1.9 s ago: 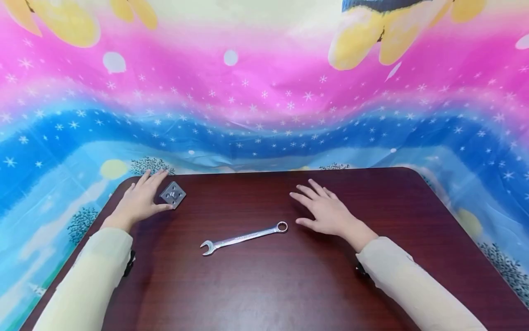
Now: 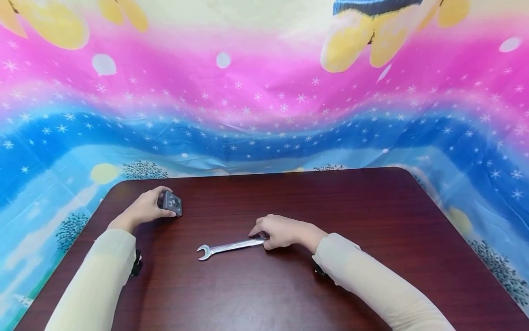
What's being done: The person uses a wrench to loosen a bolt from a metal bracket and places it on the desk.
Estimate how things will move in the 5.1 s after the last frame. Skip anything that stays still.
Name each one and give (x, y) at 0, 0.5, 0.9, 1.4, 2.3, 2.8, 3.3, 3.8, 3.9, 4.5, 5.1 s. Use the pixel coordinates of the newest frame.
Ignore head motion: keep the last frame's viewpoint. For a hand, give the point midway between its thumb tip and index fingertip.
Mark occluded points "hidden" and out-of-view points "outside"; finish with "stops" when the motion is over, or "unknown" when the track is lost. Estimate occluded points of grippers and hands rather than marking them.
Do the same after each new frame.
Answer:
silver combination wrench: (240, 245) (247, 246) (255, 240) (263, 231) (282, 207) (283, 204) (285, 207) (299, 224) (299, 225) (304, 210) (297, 203)
square metal bracket with four holes: (172, 203) (187, 200) (196, 197) (209, 198) (234, 197) (242, 194) (248, 202) (271, 249) (272, 254) (267, 237) (254, 203)
silver hex bolt: (174, 202) (188, 199) (197, 196) (211, 197) (235, 196) (245, 193) (250, 201) (273, 250) (275, 253) (270, 237) (254, 202)
left hand: (175, 203) (190, 201) (198, 197) (211, 199) (236, 198) (245, 195) (250, 204) (273, 249) (275, 254) (270, 238) (255, 205)
right hand: (259, 242) (269, 246) (277, 240) (283, 234) (296, 215) (300, 213) (302, 212) (311, 216) (310, 217) (320, 204) (318, 211)

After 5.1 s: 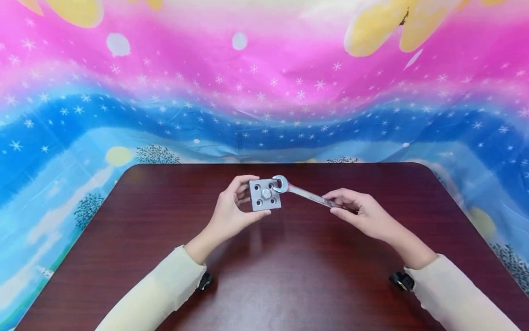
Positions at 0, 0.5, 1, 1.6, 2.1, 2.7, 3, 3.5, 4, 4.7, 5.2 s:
silver combination wrench: (310, 196) (297, 198) (299, 202) (308, 205) (307, 209) (314, 195) (314, 190) (301, 191) (300, 192) (310, 197) (307, 212)
square metal bracket with four holes: (265, 194) (256, 182) (261, 192) (270, 218) (280, 245) (269, 218) (265, 196) (259, 179) (261, 181) (271, 210) (280, 248)
silver hex bolt: (266, 193) (259, 180) (264, 190) (273, 218) (282, 245) (272, 217) (267, 195) (262, 177) (264, 179) (274, 210) (283, 248)
left hand: (266, 196) (259, 184) (263, 194) (273, 221) (283, 246) (272, 218) (267, 197) (262, 181) (263, 182) (274, 212) (283, 249)
right hand: (331, 206) (315, 210) (317, 211) (322, 202) (316, 201) (331, 190) (332, 194) (321, 200) (319, 200) (326, 194) (316, 203)

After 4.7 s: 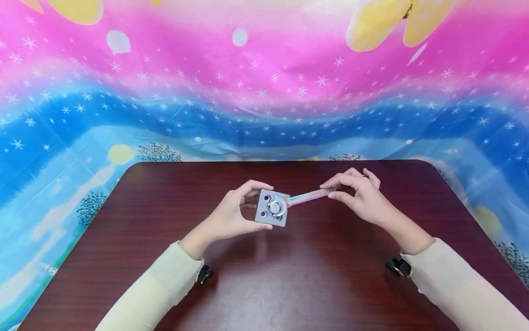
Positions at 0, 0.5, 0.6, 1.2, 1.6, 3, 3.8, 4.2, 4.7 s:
silver combination wrench: (312, 195) (308, 211) (308, 212) (321, 186) (317, 191) (313, 202) (315, 215) (315, 220) (320, 212)
square metal bracket with four holes: (272, 208) (281, 246) (282, 249) (273, 218) (268, 190) (272, 204) (285, 246) (289, 260) (285, 252)
silver hex bolt: (275, 208) (284, 246) (285, 249) (276, 217) (270, 189) (275, 204) (289, 247) (292, 261) (288, 252)
left hand: (275, 210) (285, 247) (285, 249) (275, 218) (270, 191) (274, 206) (289, 249) (291, 261) (287, 252)
right hand: (328, 192) (318, 201) (318, 201) (336, 183) (334, 194) (330, 204) (327, 206) (323, 210) (333, 204)

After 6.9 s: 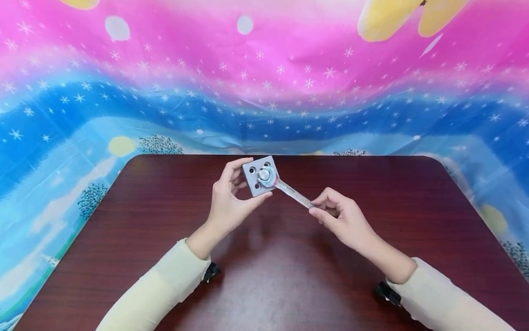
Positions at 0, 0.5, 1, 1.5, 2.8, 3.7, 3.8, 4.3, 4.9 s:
silver combination wrench: (300, 198) (315, 205) (315, 210) (312, 214) (313, 207) (308, 206) (308, 206) (317, 215) (313, 224)
square metal bracket with four holes: (260, 176) (273, 209) (281, 240) (276, 252) (267, 192) (267, 189) (268, 190) (272, 216) (277, 250)
silver hex bolt: (264, 174) (275, 209) (284, 240) (280, 252) (270, 191) (270, 188) (270, 189) (275, 216) (280, 251)
left hand: (264, 177) (276, 210) (284, 241) (280, 252) (268, 194) (268, 190) (269, 192) (275, 217) (279, 251)
right hand: (314, 210) (330, 206) (325, 205) (325, 207) (331, 218) (325, 217) (325, 217) (331, 216) (325, 221)

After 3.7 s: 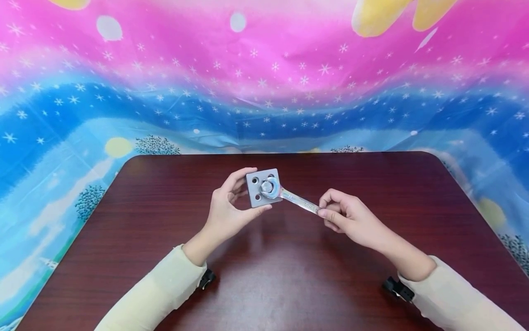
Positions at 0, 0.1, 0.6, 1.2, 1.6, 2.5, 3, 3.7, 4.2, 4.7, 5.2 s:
silver combination wrench: (305, 204) (305, 204) (314, 213) (311, 222) (306, 231) (319, 206) (312, 211) (313, 207) (313, 200) (302, 207) (317, 191)
square metal bracket with four holes: (264, 188) (264, 188) (269, 214) (274, 249) (274, 265) (266, 199) (265, 193) (267, 211) (275, 236) (281, 258) (272, 239)
silver hex bolt: (266, 187) (267, 188) (272, 214) (277, 250) (278, 266) (269, 198) (268, 192) (270, 211) (278, 236) (284, 259) (276, 240)
left hand: (265, 189) (265, 190) (272, 215) (277, 249) (277, 264) (269, 201) (266, 195) (270, 212) (278, 236) (284, 257) (275, 238)
right hand: (323, 215) (323, 214) (328, 214) (323, 218) (317, 225) (335, 215) (326, 220) (326, 210) (320, 200) (307, 206) (323, 189)

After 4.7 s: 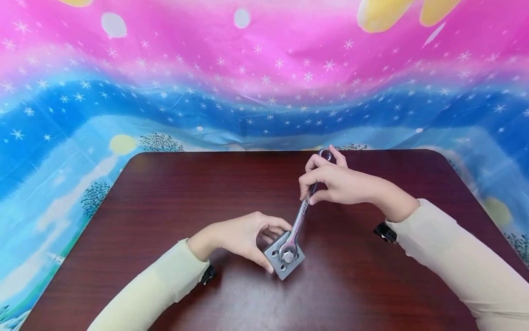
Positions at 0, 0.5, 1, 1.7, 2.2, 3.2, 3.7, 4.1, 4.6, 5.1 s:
silver combination wrench: (305, 205) (321, 189) (328, 184) (306, 192) (300, 197) (318, 203) (313, 204) (316, 203) (323, 189) (307, 192)
square metal bracket with four holes: (284, 256) (276, 236) (270, 197) (259, 171) (259, 172) (273, 219) (277, 241) (278, 240) (267, 197) (261, 176)
silver hex bolt: (288, 257) (279, 237) (273, 196) (263, 168) (262, 170) (278, 220) (281, 242) (283, 241) (270, 196) (264, 174)
left hand: (287, 255) (279, 235) (272, 197) (263, 172) (261, 173) (277, 221) (281, 243) (281, 241) (269, 199) (263, 177)
right hand: (311, 204) (327, 187) (341, 188) (318, 203) (309, 205) (325, 205) (319, 208) (322, 206) (334, 191) (318, 198)

